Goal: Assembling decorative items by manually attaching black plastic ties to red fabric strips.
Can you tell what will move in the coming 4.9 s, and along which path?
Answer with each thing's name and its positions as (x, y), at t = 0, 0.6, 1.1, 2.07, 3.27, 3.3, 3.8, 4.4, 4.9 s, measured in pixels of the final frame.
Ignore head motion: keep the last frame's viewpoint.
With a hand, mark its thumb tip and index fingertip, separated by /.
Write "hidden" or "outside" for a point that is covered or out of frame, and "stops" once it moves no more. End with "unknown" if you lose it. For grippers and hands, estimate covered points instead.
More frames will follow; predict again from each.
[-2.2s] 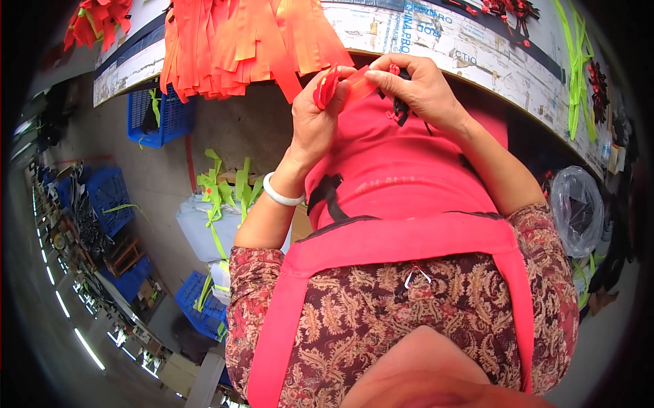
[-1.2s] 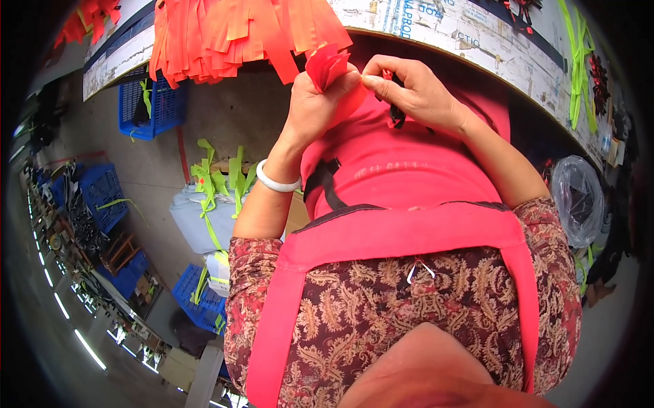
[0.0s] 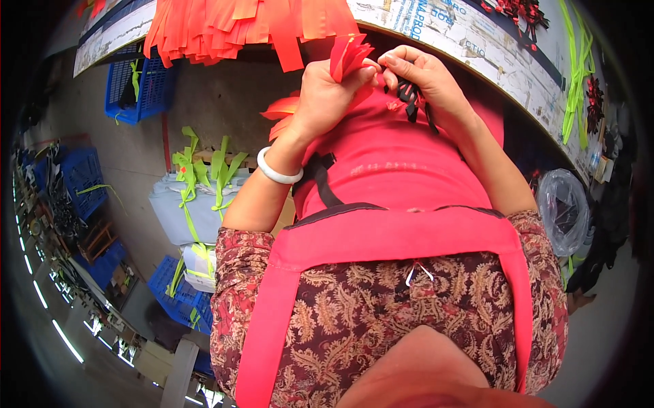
bundle of red fabric strips: (347, 59) (359, 68) (354, 58) (300, 45) (309, 45) (309, 46) (299, 42) (305, 45) (299, 42)
black tie with red slider: hidden hidden hidden (361, 83) (359, 96) (359, 96) (354, 88) (354, 98) (353, 88)
left hand: (370, 72)/(374, 71) (377, 78)/(382, 73) (374, 72)/(377, 64) (344, 58)/(351, 54) (352, 67)/(355, 65) (353, 67)/(354, 65) (340, 59)/(348, 58) (345, 67)/(349, 66) (335, 60)/(345, 58)
right hand: (391, 57)/(377, 63) (379, 61)/(383, 69) (375, 60)/(375, 72) (376, 68)/(372, 67) (372, 75)/(371, 79) (371, 75)/(371, 79) (370, 69)/(370, 72) (365, 74)/(366, 77) (366, 72)/(365, 72)

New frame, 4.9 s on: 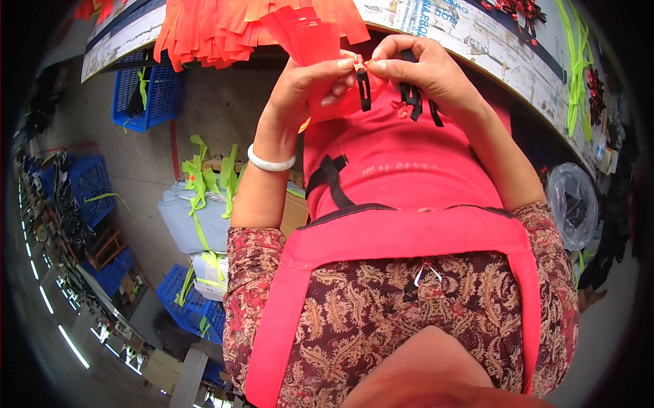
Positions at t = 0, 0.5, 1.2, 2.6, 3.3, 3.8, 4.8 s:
bundle of red fabric strips: (309, 43) (317, 45) (310, 46) (312, 46) (301, 42) (349, 32) (333, 9)
bunch of black ties: (412, 99) (410, 102) (409, 101) (399, 91) (413, 98) (553, 126) hidden
black tie with red slider: (363, 87) (367, 94) (353, 88) (369, 84) (355, 83) (366, 90) (349, 51)
left hand: (345, 60)/(354, 58) (355, 67)/(359, 67) (335, 60)/(355, 62) (352, 62)/(355, 55) (336, 55)/(348, 63) (380, 63)/(372, 79) (347, 31)/(363, 44)
right hand: (375, 69)/(374, 71) (374, 75)/(375, 78) (373, 68)/(370, 71) (374, 55)/(370, 59) (388, 66)/(378, 66) (560, 106)/(559, 105) unknown

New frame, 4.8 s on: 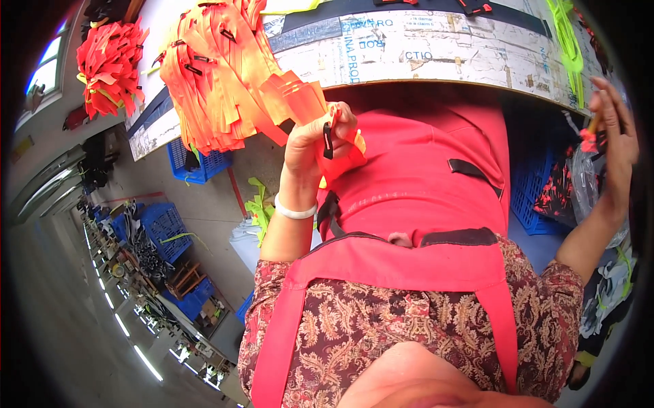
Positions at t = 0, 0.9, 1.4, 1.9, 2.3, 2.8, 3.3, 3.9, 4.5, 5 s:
bundle of red fabric strips: (302, 103) (316, 114) (314, 119) (304, 119) (303, 123) (303, 123) (302, 126) (312, 124) (313, 128) (322, 109)
bunch of black ties: hidden (440, 195) (425, 189) (419, 196) (452, 189) (448, 197) (443, 197) (439, 192) (444, 187) (445, 170)
black tie with red slider: (329, 136) (340, 144) (359, 145) (351, 144) (349, 148) (345, 154) (346, 156) (354, 155) (356, 157) (385, 201)
yellow-handled awl: hidden (414, 180) (404, 171) (401, 177) (425, 170) (424, 177) (419, 177) (415, 166) (415, 161) (410, 144)
left hand: (320, 120)/(340, 122) (339, 123)/(353, 129) (353, 125)/(356, 115) (344, 123)/(348, 112) (343, 127)/(342, 116) (342, 132)/(346, 132) (344, 136)/(346, 133) (349, 133)/(354, 127) (351, 138)/(349, 129) (357, 118)/(360, 118)

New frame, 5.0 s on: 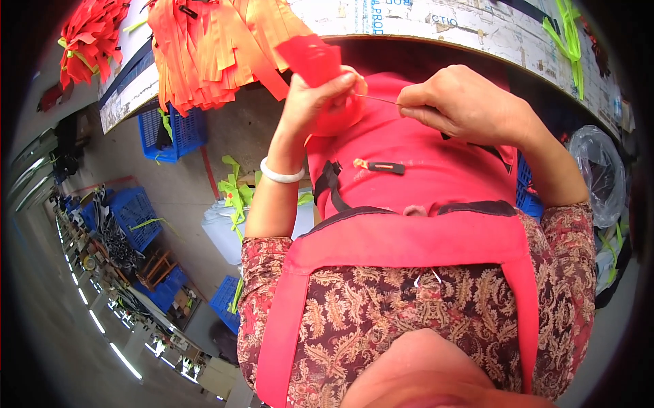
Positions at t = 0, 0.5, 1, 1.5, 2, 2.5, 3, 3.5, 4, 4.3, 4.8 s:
bundle of red fabric strips: (314, 63) (358, 80) (344, 78) (353, 68) (324, 69) (313, 65) (314, 67) (324, 48) (335, 37) (349, 35) (346, 46)
bunch of black ties: (450, 136) (496, 94) (601, 81) (566, 76) (495, 80) (376, 108) (400, 101) (426, 95) (455, 88) (467, 95) (432, 85)
yellow-handled awl: (411, 106) (487, 74) (600, 93) (604, 94) stops
left hand: (352, 76)/(355, 77) (383, 98)/(383, 103) (372, 95)/(371, 100) (371, 85)/(373, 93) (352, 75)/(356, 77) (340, 72)/(346, 70) (340, 84)/(343, 82) (370, 54)/(373, 56) (374, 46)/(379, 44) (389, 46)/(395, 41) (382, 53)/(389, 46)
right hand: (413, 111)/(423, 110) (482, 56)/(476, 69) unknown

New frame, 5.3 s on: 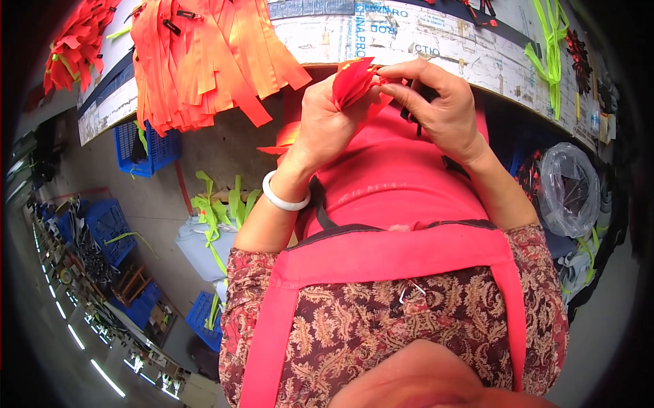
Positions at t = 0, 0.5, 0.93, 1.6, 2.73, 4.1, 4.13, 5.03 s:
bundle of red fabric strips: (353, 84) (358, 87) (356, 87) (347, 81) (330, 108) (300, 96) (301, 97) (323, 114)
bunch of black ties: (413, 112) (411, 115) (407, 114) (401, 112) (402, 124) (405, 142) (405, 143) (370, 134)
black tie with red slider: hidden hidden hidden hidden (379, 104) (335, 138) (334, 139) (355, 129)
left hand: (379, 96)/(381, 81) (376, 98)/(381, 79) (370, 98)/(371, 85) (368, 98)/(372, 83) (359, 121)/(363, 108) (339, 112)/(346, 102) (339, 113)/(346, 102) (349, 116)/(347, 102)
right hand: (390, 90)/(385, 77) (388, 95)/(381, 78) (382, 93)/(382, 82) (381, 88)/(374, 78) (380, 92)/(373, 87) (366, 116)/(367, 115) (367, 115)/(366, 115) (351, 120)/(350, 104)

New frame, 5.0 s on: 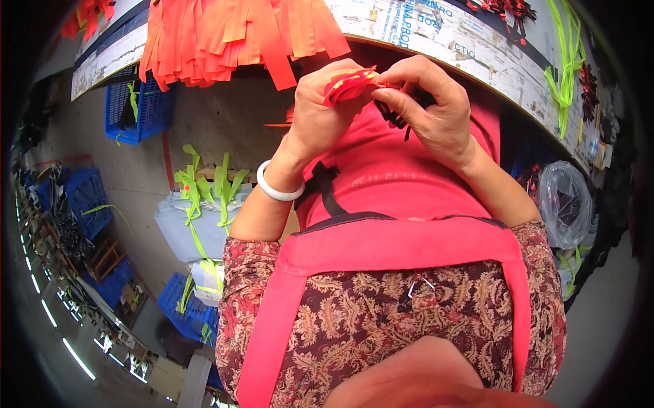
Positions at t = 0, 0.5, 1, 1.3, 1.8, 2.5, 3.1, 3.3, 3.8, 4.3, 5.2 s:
bundle of red fabric strips: (349, 87) (352, 87) (342, 82) (350, 79) (351, 65) (380, 59) (381, 54) (382, 55) (377, 61) (371, 52) (338, 50)
bunch of black ties: (399, 114) (393, 115) (395, 121) (394, 118) (408, 111) (427, 110) (443, 110) (438, 118) (425, 125) (429, 114) (402, 132)
black tie with red slider: (382, 107) (378, 110) (376, 117) (376, 111) (383, 105) (413, 76) (411, 99) (412, 93) (400, 102) (408, 101) hidden
left hand: (376, 94)/(377, 79) (375, 96)/(376, 84) (370, 99)/(374, 88) (372, 94)/(378, 83) (379, 84)/(383, 76) (405, 60)/(413, 57) (419, 72)/(420, 71) (419, 75)/(420, 73) (411, 80)/(411, 78) (413, 81)/(409, 73) (382, 65)/(381, 61)
right hand: (381, 98)/(384, 81) (378, 96)/(382, 81) (376, 97)/(379, 86) (376, 94)/(379, 82) (389, 85)/(391, 79) (413, 49)/(416, 53) (428, 82)/(425, 79) (423, 88)/(422, 84) (412, 96)/(412, 92) (419, 79)/(416, 83) (379, 100)/(372, 94)

